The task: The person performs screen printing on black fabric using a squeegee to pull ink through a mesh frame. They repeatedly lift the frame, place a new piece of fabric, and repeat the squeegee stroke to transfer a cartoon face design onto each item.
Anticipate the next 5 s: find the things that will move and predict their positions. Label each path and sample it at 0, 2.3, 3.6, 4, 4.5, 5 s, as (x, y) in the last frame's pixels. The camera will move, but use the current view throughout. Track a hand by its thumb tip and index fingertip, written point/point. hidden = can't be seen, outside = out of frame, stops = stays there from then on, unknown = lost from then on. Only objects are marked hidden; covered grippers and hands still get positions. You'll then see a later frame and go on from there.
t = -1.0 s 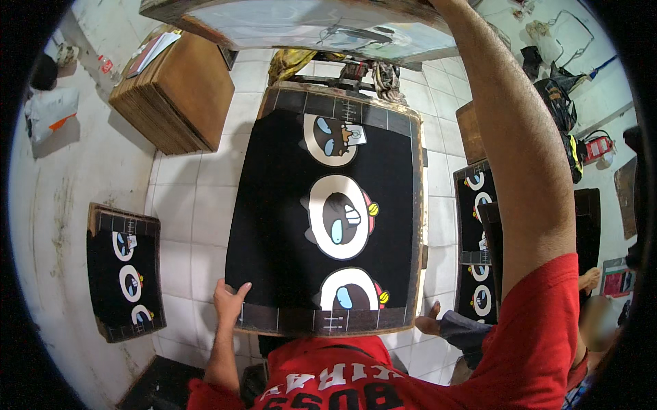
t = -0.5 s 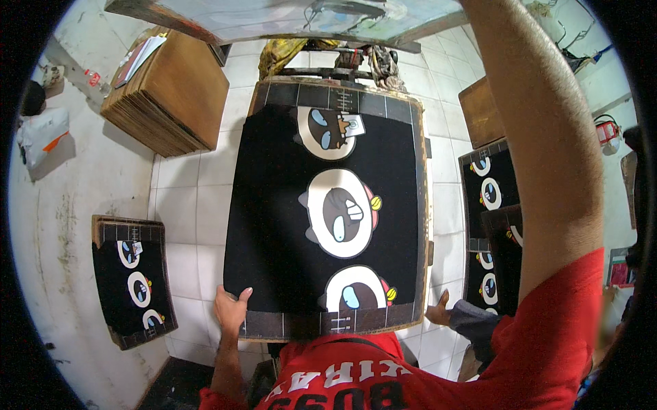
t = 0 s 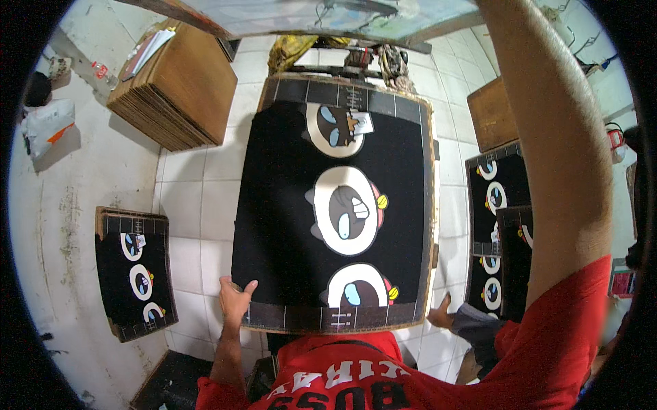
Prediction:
wooden screen printing frame: (318, 18) hidden (331, 145) (324, 144) (325, 144) (332, 140)
small squeegee: hidden hidden (377, 137) (370, 86) (369, 88) (378, 125)
board with black printed fabric: (334, 207) (357, 197) (374, 237) stops
left hand: (253, 283)/(229, 278) (421, 210)/(420, 184) (247, 223)/(223, 235) (249, 225)/(224, 235) stops

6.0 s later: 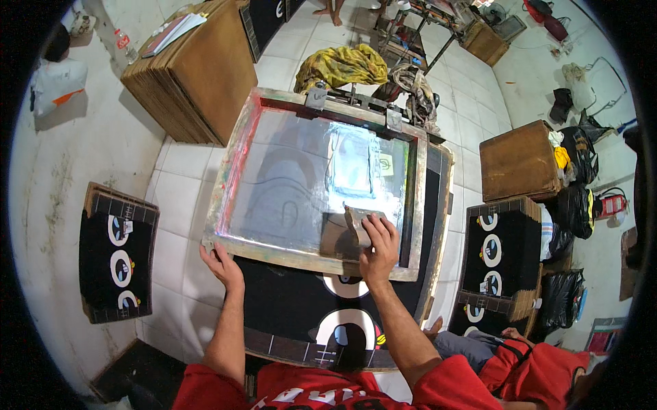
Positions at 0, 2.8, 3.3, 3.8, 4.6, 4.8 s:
wooden screen printing frame: (318, 182) hidden hidden (372, 31) (351, 47) (341, 49)
small squeegee: (364, 225) hidden hidden hidden outside outside
board with black printed fabric: hidden (241, 348) (240, 310) (226, 300) (138, 258) (197, 253)
left hand: (215, 243)/(201, 242) (294, 396)/(292, 393) (250, 356)/(247, 354) (211, 354)/(211, 354) (101, 368)/(104, 364) (136, 347)/(144, 354)

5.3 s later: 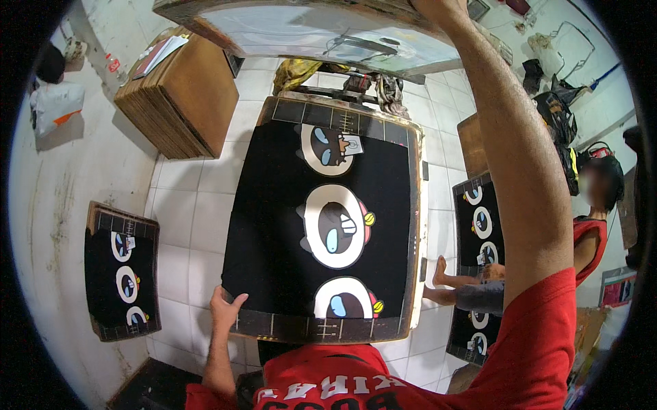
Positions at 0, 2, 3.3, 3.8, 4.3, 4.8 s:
wooden screen printing frame: (328, 36) (339, 36) (303, 171) (303, 173) (303, 172) (300, 169)
small squeegee: hidden hidden (340, 162) (350, 121) (347, 116) (353, 150)
board with black printed fabric: (323, 220) (331, 221) (329, 250) stops
left hand: (245, 295)/(230, 288) (247, 294)/(223, 288) (212, 228)/(198, 235) (216, 233)/(199, 241) stops
right hand: outside outside (345, 166)/(338, 157) (345, 131)/(348, 119) (343, 124)/(348, 116) (344, 158)/(360, 157)

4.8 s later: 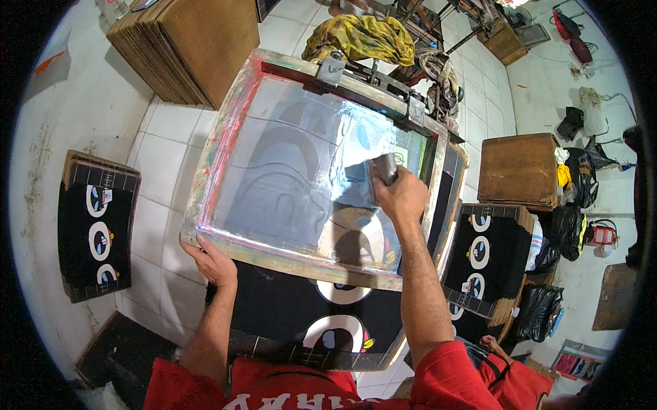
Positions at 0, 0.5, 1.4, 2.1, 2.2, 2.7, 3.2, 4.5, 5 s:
small squeegee: (388, 171) (376, 192) (383, 107) (362, 179) (373, 184) (380, 115) (383, 112) (366, 199) (377, 188)
right hand: (375, 179)/(393, 181) (381, 196)/(378, 183) (390, 119)/(386, 103) (371, 177)/(362, 174) (382, 184)/(372, 177) (383, 128)/(384, 117) (389, 129)/(386, 113) (373, 212)/(368, 194) (381, 196)/(379, 182)

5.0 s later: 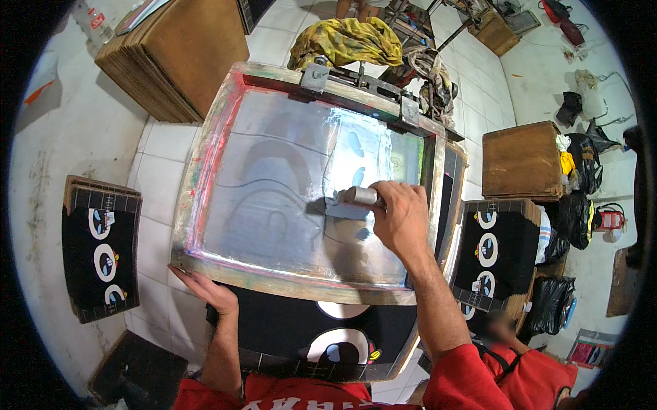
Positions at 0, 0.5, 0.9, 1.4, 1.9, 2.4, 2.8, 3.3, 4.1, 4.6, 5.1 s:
wooden screen printing frame: (309, 183) (306, 185) (309, 181) (317, 213) outside (415, 14) (411, 17) (410, 9) (422, 12) outside (414, 15)
small squeegee: (372, 198) (371, 100) (365, 192) (457, 256) (589, 29) hidden hidden hidden hidden hidden hidden
board with black printed fabric: hidden hidden hidden hidden hidden hidden (235, 282) (131, 272) (268, 234) (322, 230) (321, 235)
right hand: (376, 206)/(373, 192) (370, 120)/(375, 101) (375, 205)/(368, 187) (456, 280)/(472, 259) unknown

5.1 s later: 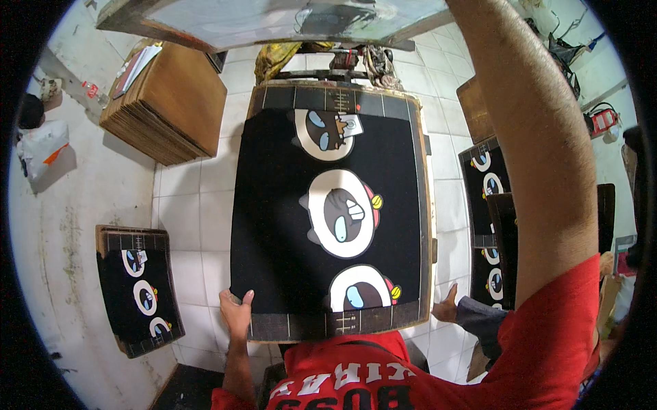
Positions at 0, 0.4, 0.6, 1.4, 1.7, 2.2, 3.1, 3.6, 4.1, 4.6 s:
wooden screen printing frame: (298, 20) (284, 3) outside outside outside (315, 8) (312, 153) (299, 161) (245, 163) (300, 161)
small squeegee: hidden hidden hidden hidden hidden outside (336, 222) (288, 245) (234, 264) (304, 244)
small marker-like tool: hidden hidden hidden hidden hidden hidden hidden hidden (367, 236) (421, 229)
left hand: (250, 293)/(230, 292) (255, 288)/(233, 288) (262, 258)/(234, 251) (368, 116)/(355, 98) (369, 115)/(354, 93) (311, 104)/(300, 90) (319, 230)/(302, 220) (280, 245)/(276, 238) (230, 256)/(231, 256) (296, 246)/(288, 238)
right hand: outside outside outside outside outside outside (346, 248)/(339, 225) (423, 228)/(429, 222) (365, 245)/(363, 240) (417, 234)/(421, 223)

